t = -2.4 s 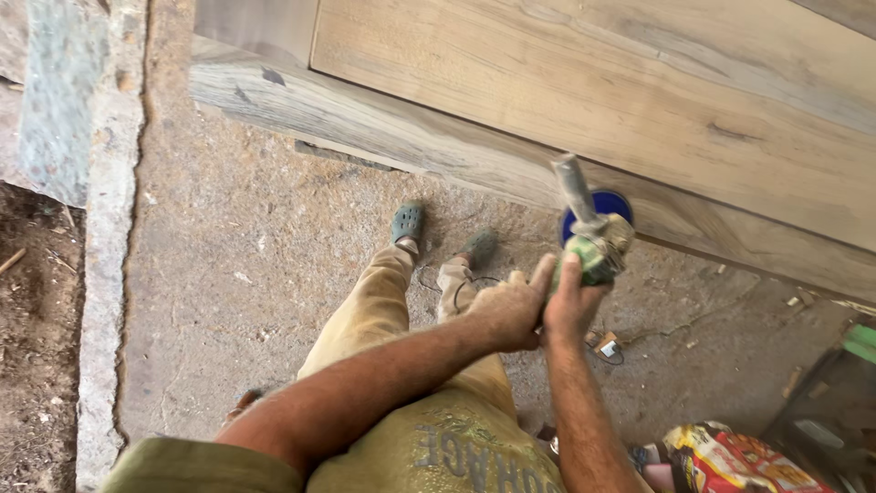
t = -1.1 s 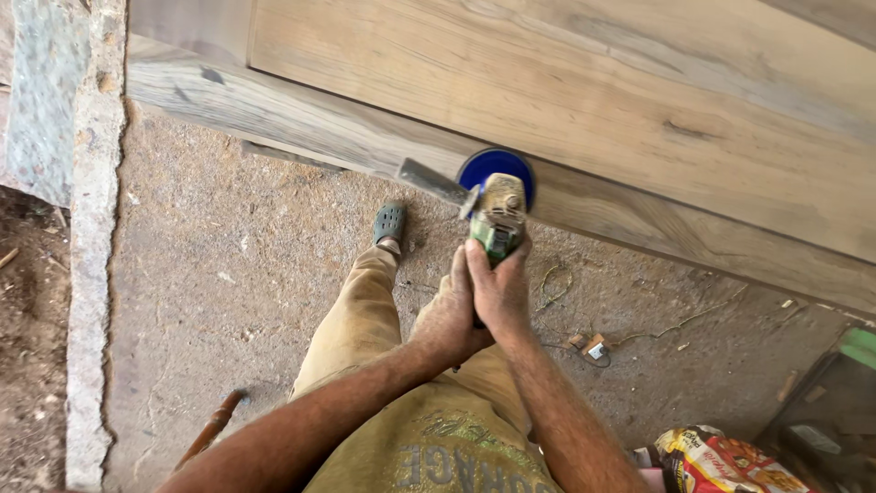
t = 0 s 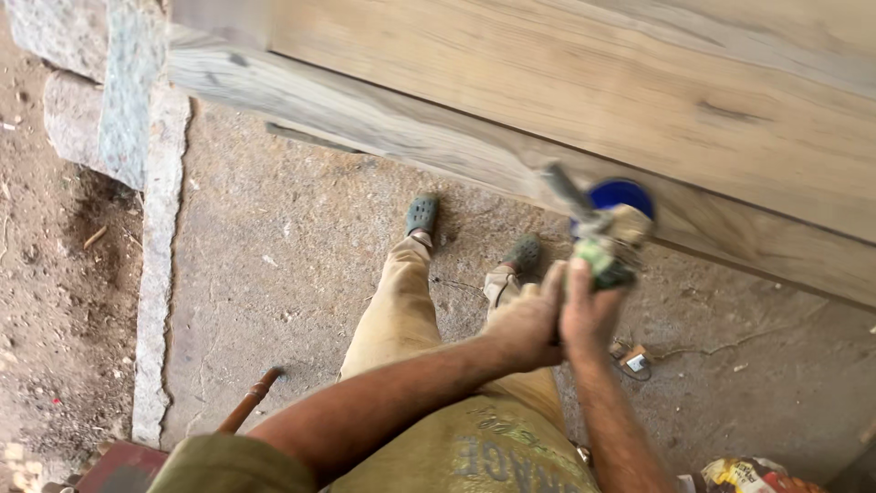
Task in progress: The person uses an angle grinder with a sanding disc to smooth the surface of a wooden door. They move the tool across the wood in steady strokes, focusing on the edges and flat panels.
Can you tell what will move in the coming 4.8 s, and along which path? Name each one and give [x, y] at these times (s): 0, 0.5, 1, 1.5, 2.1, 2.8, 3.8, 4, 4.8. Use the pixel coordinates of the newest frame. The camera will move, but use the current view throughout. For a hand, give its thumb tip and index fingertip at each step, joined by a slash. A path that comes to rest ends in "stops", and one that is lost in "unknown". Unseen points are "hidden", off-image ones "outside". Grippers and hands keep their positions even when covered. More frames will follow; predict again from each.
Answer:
green angle grinder with blue sanding disc: [609, 246] [328, 154] [561, 224] [759, 302] [706, 284] [567, 222] [833, 308] [772, 285] [710, 262]
left hand: [564, 360]/[554, 259] [384, 255]/[355, 202] [552, 334]/[514, 246] [699, 407]/[695, 306] [653, 386]/[643, 297] [584, 331]/[536, 257] [798, 422]/[769, 325] [753, 400]/[715, 307] [712, 367]/[675, 294]
right hand: [585, 262]/[604, 247] [311, 192]/[363, 157] [532, 252]/[571, 233] [730, 314]/[757, 312] [676, 295]/[697, 292] [549, 262]/[584, 231] [802, 325]/[827, 314] [744, 310]/[772, 290] [693, 297]/[719, 270]

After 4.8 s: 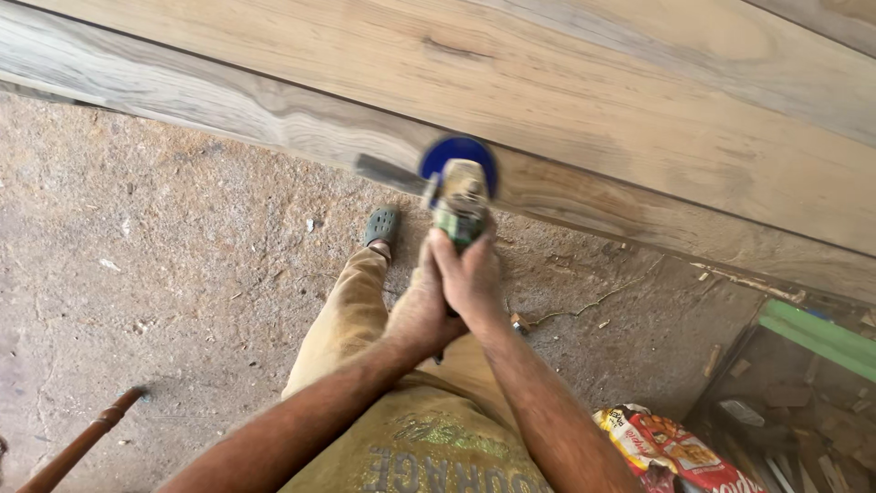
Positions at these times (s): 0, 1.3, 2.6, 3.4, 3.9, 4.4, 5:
green angle grinder with blue sanding disc: [461, 203] [531, 221] [625, 252] [615, 243] [618, 251] [564, 235] [759, 309]
left hand: [477, 307]/[435, 238] [551, 323]/[501, 259] [602, 355]/[576, 279] [600, 348]/[568, 266] [599, 355]/[570, 291] [582, 325]/[558, 267] [701, 394]/[707, 317]
right hand: [439, 237]/[476, 212] [515, 253]/[544, 226] [601, 269]/[606, 255] [593, 263]/[623, 247] [597, 268]/[612, 255] [550, 271]/[578, 239] [734, 317]/[743, 311]

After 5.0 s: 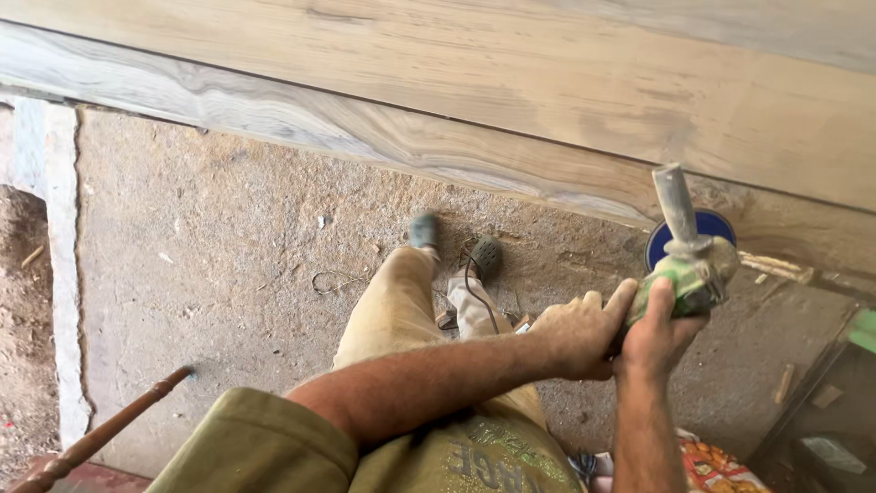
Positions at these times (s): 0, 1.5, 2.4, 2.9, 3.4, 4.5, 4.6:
green angle grinder with blue sanding disc: [691, 274] [748, 272] [592, 224] [687, 256] [613, 225] outside [864, 289]
left hand: [614, 371]/[627, 283] [712, 391]/[683, 307] [612, 323]/[575, 263] [670, 368]/[634, 273] [652, 328]/[589, 259] [832, 404]/[819, 297] [816, 400]/[801, 296]
right hand: [665, 285]/[690, 282] [724, 298]/[748, 279] [585, 260]/[613, 229] [659, 274]/[683, 258] [596, 258]/[634, 226] [848, 302]/[874, 298] [830, 302]/[852, 296]

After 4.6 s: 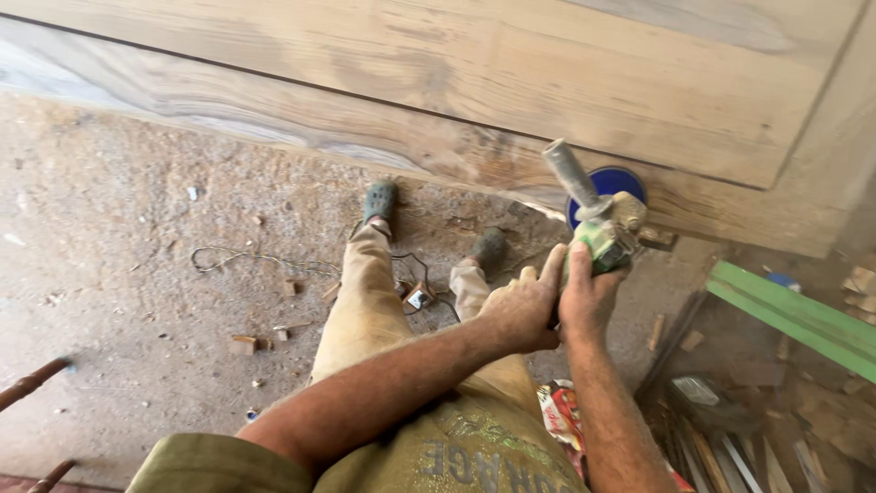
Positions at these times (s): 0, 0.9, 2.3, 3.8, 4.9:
green angle grinder with blue sanding disc: [606, 231] [528, 224] [595, 228] [554, 219] [537, 211]
left hand: [559, 340]/[553, 241] [505, 340]/[483, 250] [574, 342]/[550, 246] [544, 331]/[513, 259] [561, 317]/[504, 246]
right hand: [581, 245]/[612, 240] [501, 248]/[532, 229] [565, 251]/[610, 237] [528, 250]/[550, 221] [514, 244]/[554, 215]

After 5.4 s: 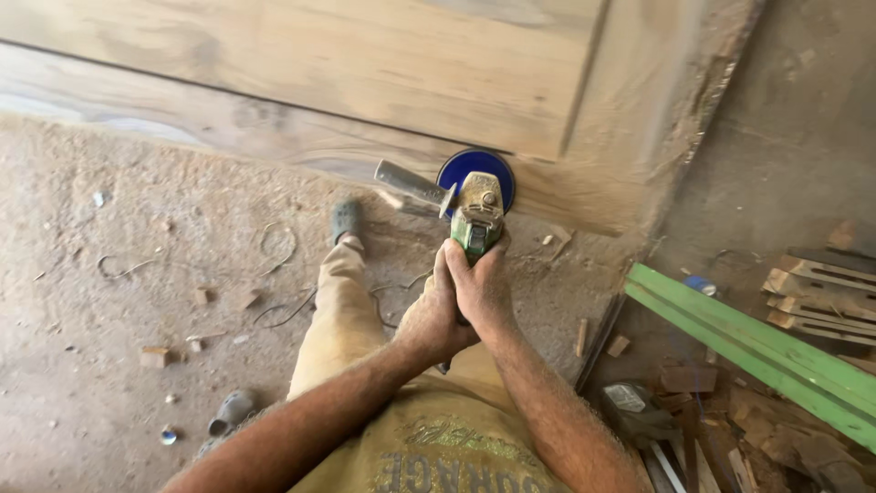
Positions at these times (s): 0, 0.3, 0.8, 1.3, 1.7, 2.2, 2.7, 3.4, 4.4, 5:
green angle grinder with blue sanding disc: [478, 215] [566, 230] [527, 230] [420, 203] [534, 221] [355, 205] [561, 237] [412, 210] [568, 239] [612, 216]
left hand: [489, 324]/[436, 244] [556, 343]/[519, 258] [513, 341]/[485, 260] [444, 310]/[392, 243] [499, 335]/[485, 238] [399, 301]/[354, 247] [539, 346]/[518, 263] [454, 307]/[418, 258] [558, 341]/[540, 273] [601, 326]/[567, 240]
right hand: [452, 243]/[499, 219] [544, 259]/[577, 240] [503, 252]/[520, 238] [399, 236]/[440, 208] [512, 240]/[535, 235] [338, 244]/[377, 207] [534, 256]/[549, 245] [403, 245]/[426, 215] [550, 271]/[582, 250] [587, 241]/[625, 228]

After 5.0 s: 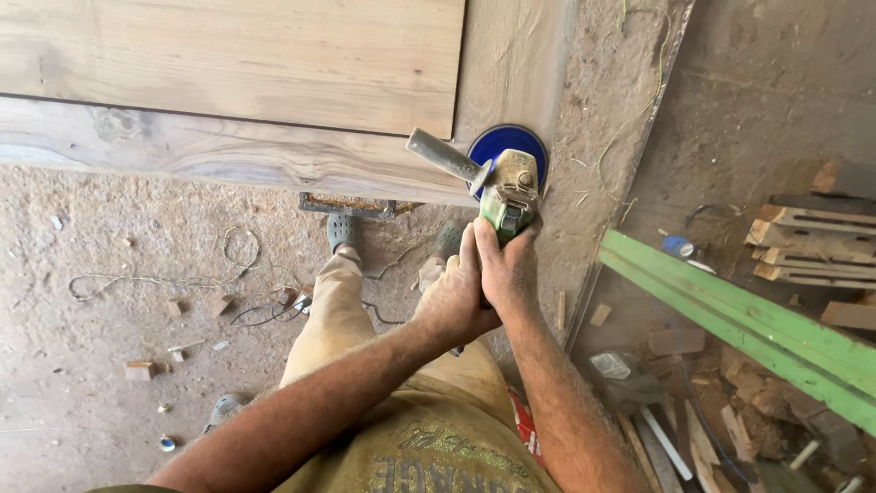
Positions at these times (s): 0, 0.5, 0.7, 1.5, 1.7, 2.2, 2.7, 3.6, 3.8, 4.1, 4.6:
green angle grinder with blue sanding disc: [509, 194] [534, 195] [520, 207] [484, 214] [408, 225] [521, 227] [491, 216] [506, 214] [503, 211] [442, 215] [535, 210]
left hand: [508, 313]/[465, 226] [522, 311]/[483, 226] [513, 318]/[473, 236] [478, 327]/[442, 251] [434, 332]/[384, 268] [501, 337]/[471, 260] [498, 327]/[451, 248] [497, 329]/[461, 253] [497, 324]/[460, 248] [473, 321]/[417, 254] [522, 327]/[484, 236]
right hand: [484, 225]/[531, 206] [510, 226]/[550, 210] [494, 230]/[540, 211] [460, 241]/[509, 221] [385, 262]/[421, 223] [496, 255]/[535, 238] [465, 248]/[507, 225] [483, 243]/[528, 224] [478, 239]/[522, 219] [420, 256]/[460, 222] [508, 234]/[552, 217]

